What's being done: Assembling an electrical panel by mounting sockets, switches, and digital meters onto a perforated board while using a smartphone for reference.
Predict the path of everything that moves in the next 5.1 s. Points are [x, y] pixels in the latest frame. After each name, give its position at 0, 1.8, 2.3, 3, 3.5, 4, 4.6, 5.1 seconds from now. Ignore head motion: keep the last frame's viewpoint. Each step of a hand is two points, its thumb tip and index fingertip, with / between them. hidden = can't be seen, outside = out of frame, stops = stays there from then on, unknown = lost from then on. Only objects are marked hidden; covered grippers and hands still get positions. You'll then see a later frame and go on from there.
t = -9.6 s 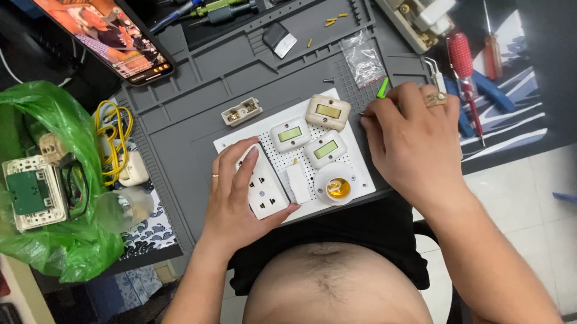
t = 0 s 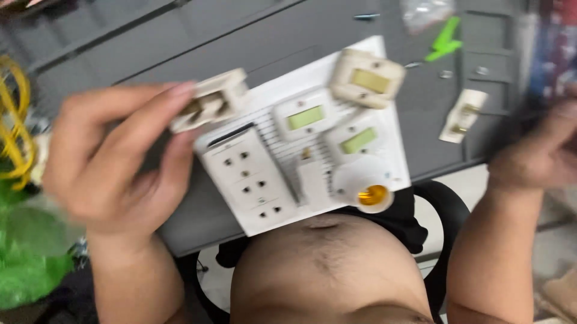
cream fuse holder base with brass contacts: [210, 101] [191, 69] stops
left hand: [187, 118]/[181, 87] [288, 227]/[267, 118] [310, 246]/[273, 129] [294, 216]/[202, 162] [283, 221]/[233, 147] [281, 218]/[232, 153] [284, 217]/[236, 160] [287, 216]/[241, 161]

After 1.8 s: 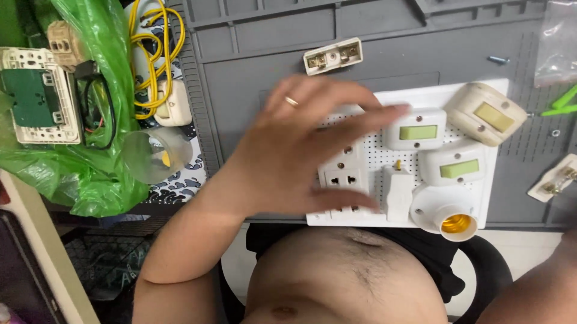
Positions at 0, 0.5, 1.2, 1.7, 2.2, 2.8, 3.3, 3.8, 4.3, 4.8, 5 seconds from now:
left hand: [378, 218]/[401, 112] [365, 250]/[394, 125] [357, 216]/[328, 134] [355, 215]/[350, 130] [349, 213]/[344, 136] [354, 213]/[352, 142] [355, 213]/[356, 144] [353, 211]/[355, 146] [350, 212]/[349, 144] stops

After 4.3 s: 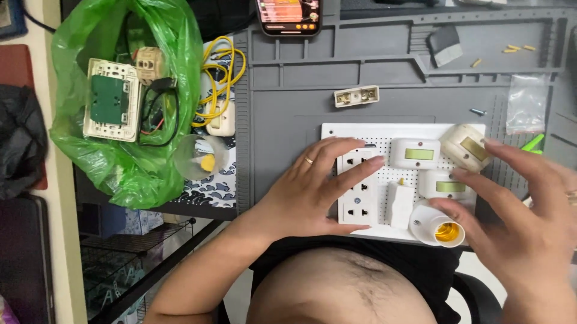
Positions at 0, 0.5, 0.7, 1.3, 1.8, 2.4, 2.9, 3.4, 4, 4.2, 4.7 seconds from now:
red-handled screwdriver: hidden hidden hidden hidden hidden outside outside outside outside outside [572, 271]
left hand: [367, 227]/[377, 162] [363, 229]/[377, 162] [366, 226]/[375, 162] [367, 214]/[373, 170] [369, 227]/[371, 177] [368, 228]/[379, 180] [374, 234]/[384, 191] [371, 226]/[380, 160] [377, 233]/[383, 166] stops
right hand: [434, 197]/[464, 173] [508, 214]/[504, 208] [506, 212]/[496, 211] [502, 219]/[498, 219] [507, 213]/[503, 213] outside outside outside [566, 274]/outside [566, 275]/outside [551, 285]/outside

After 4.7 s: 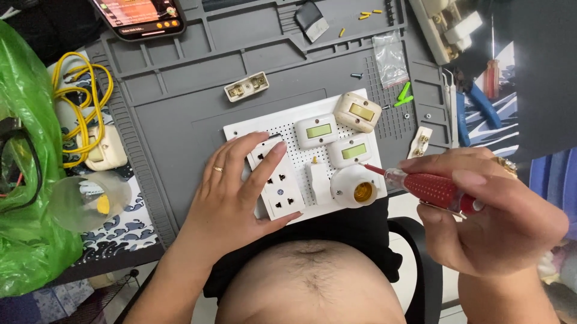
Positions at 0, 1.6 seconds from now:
red-handled screwdriver: [428, 188] [406, 178]
right hand: [428, 204]/[458, 175] [413, 192]/[414, 175]

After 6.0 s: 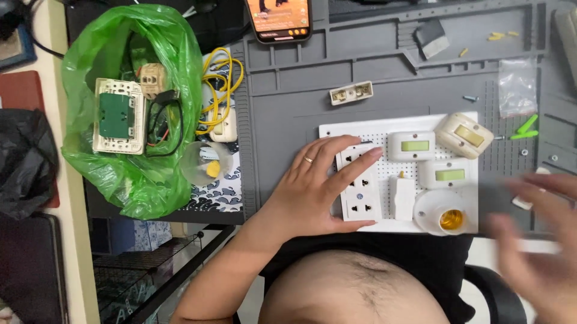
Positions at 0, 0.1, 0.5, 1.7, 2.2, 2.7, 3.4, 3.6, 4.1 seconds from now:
right hand: [479, 211]/[488, 183] [443, 220]/[461, 181] [397, 220]/[410, 178] [384, 221]/[395, 170] [383, 219]/[396, 167] [382, 216]/[396, 167] [382, 190]/[393, 171] [378, 173]/[403, 183] [384, 158]/[405, 176]

